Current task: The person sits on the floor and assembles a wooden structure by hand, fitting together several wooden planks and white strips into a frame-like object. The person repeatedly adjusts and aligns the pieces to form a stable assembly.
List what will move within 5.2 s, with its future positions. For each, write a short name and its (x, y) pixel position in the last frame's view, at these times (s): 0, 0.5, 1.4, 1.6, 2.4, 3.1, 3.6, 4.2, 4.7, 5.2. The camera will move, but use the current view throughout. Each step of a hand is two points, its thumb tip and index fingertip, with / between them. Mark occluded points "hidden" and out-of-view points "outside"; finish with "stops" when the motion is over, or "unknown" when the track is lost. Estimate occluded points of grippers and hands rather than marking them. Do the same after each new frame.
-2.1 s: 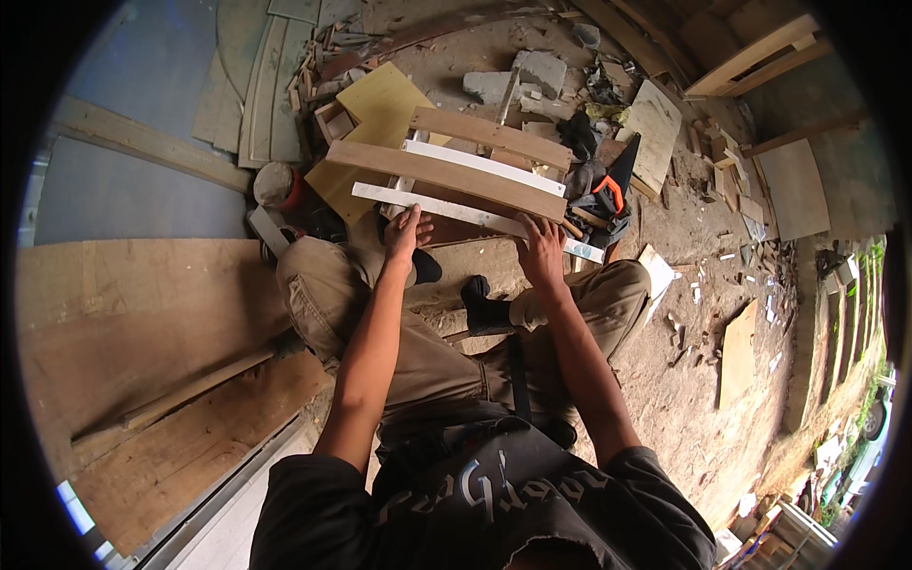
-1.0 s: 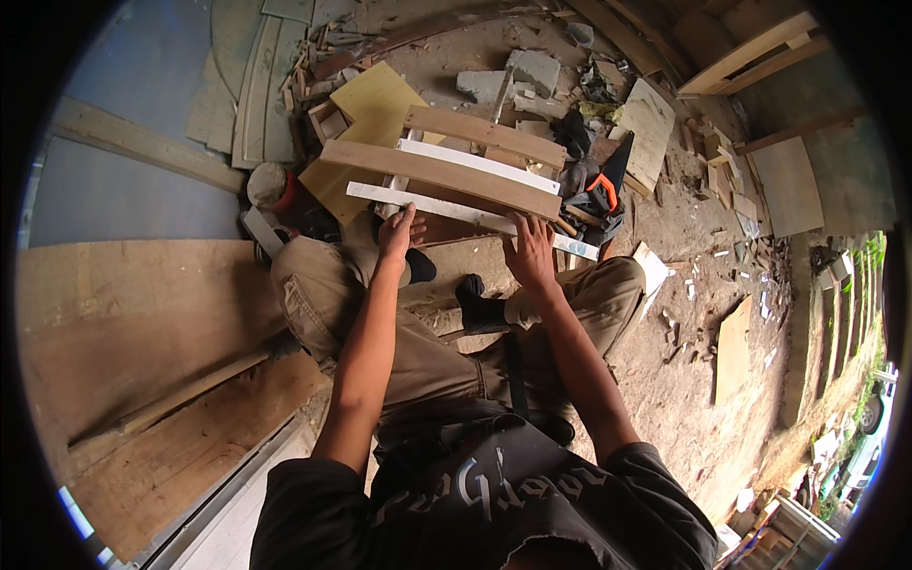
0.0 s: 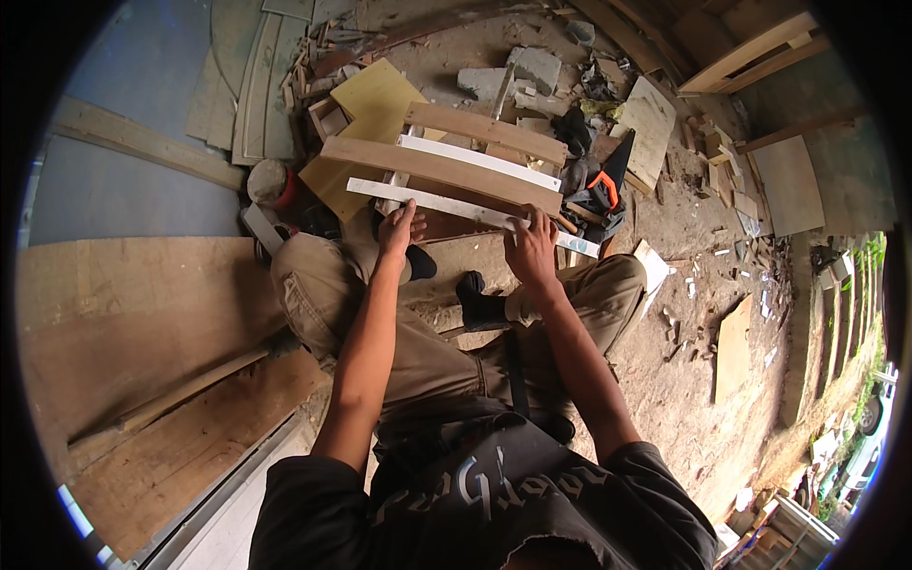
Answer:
right hand: (507, 232)/(515, 213) (507, 234)/(515, 213) (531, 231)/(550, 198) (509, 240)/(513, 208) (506, 238)/(510, 212) (507, 233)/(518, 208) (498, 240)/(508, 211) (489, 224)/(506, 186) (482, 198)/(498, 150) (485, 199)/(498, 156)

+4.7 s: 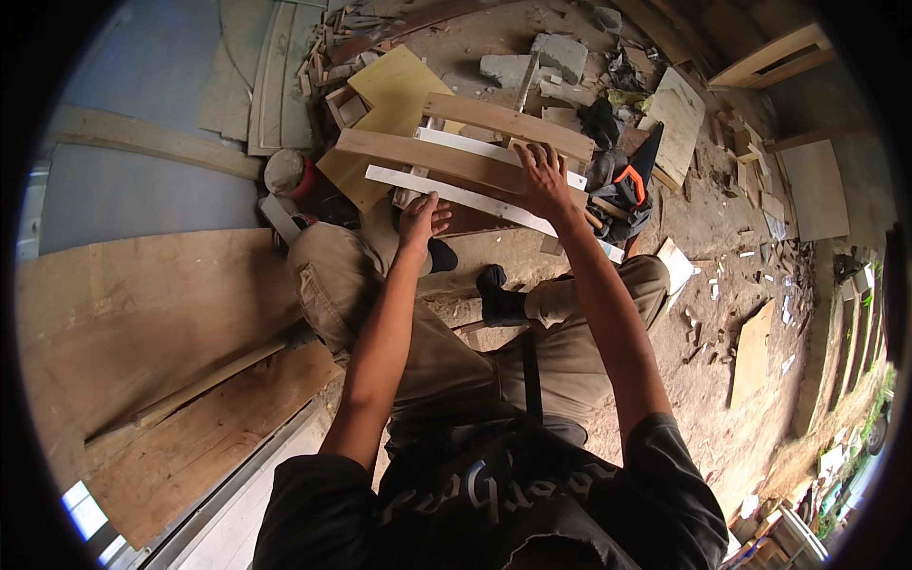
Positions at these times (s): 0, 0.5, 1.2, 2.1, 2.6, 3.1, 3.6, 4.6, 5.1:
wooden shelf frame with brown and white slats: (496, 157) (494, 157) (585, 57) (722, 118) (713, 115) (695, 136) (658, 156) (604, 183) (550, 171)
long white wooden strip: (492, 207) (491, 209) (452, 195) (386, 217) (368, 189) (370, 250) (425, 179) (349, 205) (324, 251)
left hand: (436, 194)/(438, 196) (444, 193)/(448, 196) (383, 197)/(393, 181) (331, 186)/(351, 178) (311, 139)/(340, 117) (278, 180)/(309, 154) (412, 135)/(440, 132) (461, 206)/(454, 173) (424, 213)/(420, 190)
right hand: (504, 194)/(521, 144) (507, 194)/(521, 149) (568, 126)/(598, 103) (696, 180)/(693, 136) (668, 185)/(674, 142) (675, 217)/(645, 156) (677, 231)/(612, 164) (630, 279)/(551, 207) (565, 221)/(528, 193)

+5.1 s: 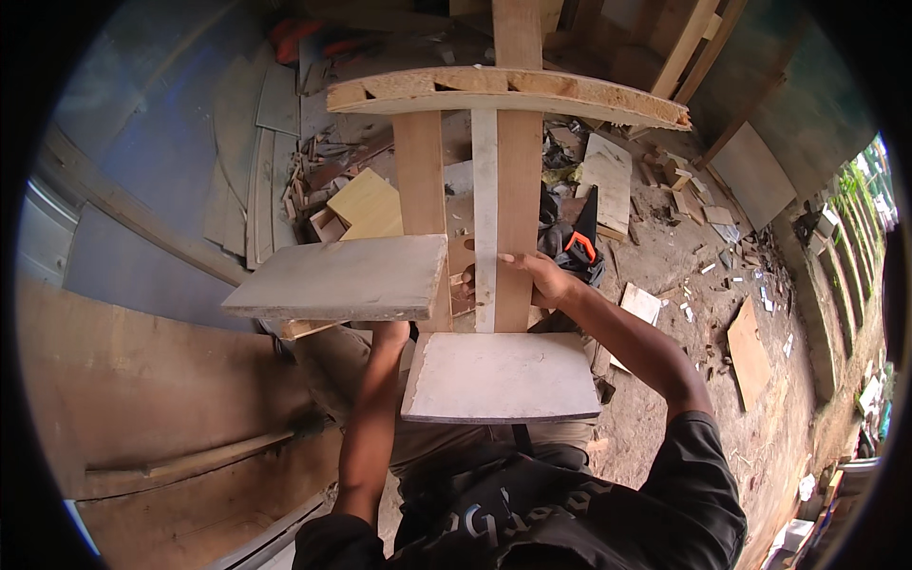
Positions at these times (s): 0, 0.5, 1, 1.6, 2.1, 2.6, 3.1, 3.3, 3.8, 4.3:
wooden shelf frame with brown and white slats: (484, 228) (479, 244) (479, 273) (487, 277) stops
long white wooden strip: (328, 326) (355, 323) (369, 334) (376, 331) (376, 328) stops
left hand: (404, 288)/(399, 273) (425, 309)/(414, 292) (432, 320)/(420, 307) (436, 319)/(434, 308) stops
right hand: (505, 261)/(477, 253) (494, 276)/(472, 271) (490, 295)/(478, 290) (496, 304)/(489, 295) (494, 299)/(483, 298) stops

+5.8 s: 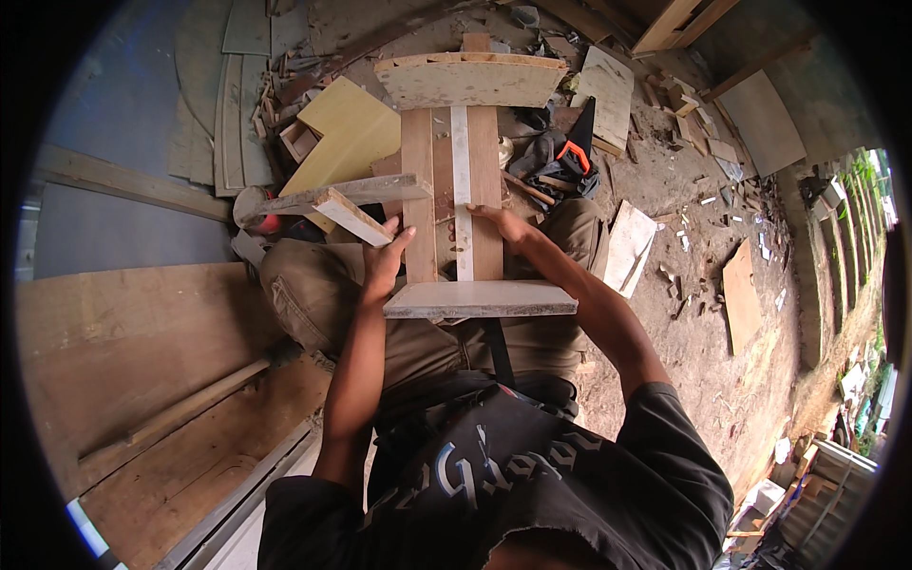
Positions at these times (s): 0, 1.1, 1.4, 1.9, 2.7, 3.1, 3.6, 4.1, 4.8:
wooden shelf frame with brown and white slats: (460, 192) (466, 165) (465, 158) (458, 144) (490, 105) (497, 96) (462, 101) (441, 119) (452, 115)
long white wooden strip: (353, 218) (336, 249) (331, 246) (323, 254) (190, 227) (509, 175) (603, 186) (585, 187) (593, 184)
left hand: (413, 229)/(406, 218) (405, 228)/(392, 212) (401, 221)/(389, 205) (394, 213)/(380, 197) (87, 319)/(89, 257) (361, 129)/(395, 115) (536, 139)/(540, 131) (519, 151)/(517, 144) (525, 143)/(529, 141)
right hand: (470, 208)/(459, 215) (469, 205)/(465, 192) (468, 204)/(462, 185) (469, 181)/(465, 163) (491, 132)/(484, 132) (500, 154)/(491, 134) (554, 158)/(533, 130) (546, 173)/(538, 151) (530, 162)/(523, 141)

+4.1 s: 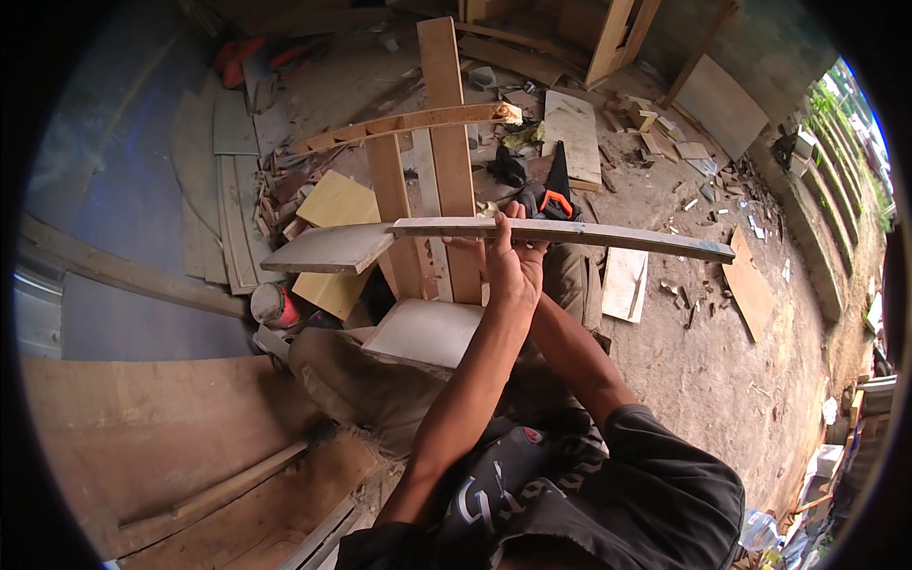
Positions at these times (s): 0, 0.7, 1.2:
right hand: (529, 228)/(518, 210) (513, 221)/(503, 204) (491, 221)/(480, 208)

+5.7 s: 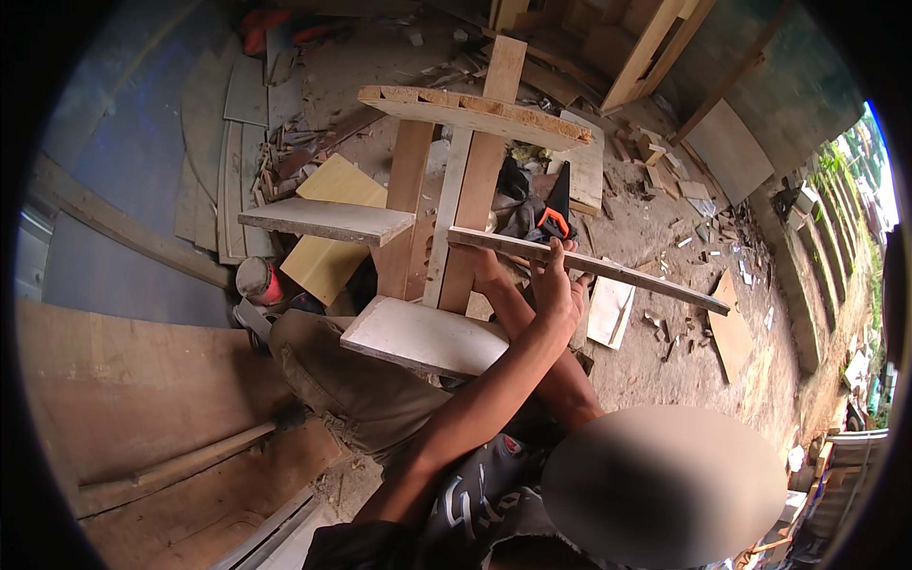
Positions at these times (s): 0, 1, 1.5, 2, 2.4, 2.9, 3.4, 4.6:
wooden shelf frame with brown and white slats: hidden (480, 205) (477, 204) (468, 214) (444, 225) (437, 236) (438, 242) (480, 223)
long white wooden strip: (587, 264) (313, 316) (358, 329) (564, 286) (596, 280) (581, 290) (575, 276) (303, 274)
left hand: (555, 239)/(550, 242) (229, 259)/(239, 276) (239, 285)/(261, 270) (535, 271)/(541, 247) (536, 245)/(546, 248) (530, 263)/(532, 261) (520, 261)/(526, 255) (187, 292)/(202, 284)

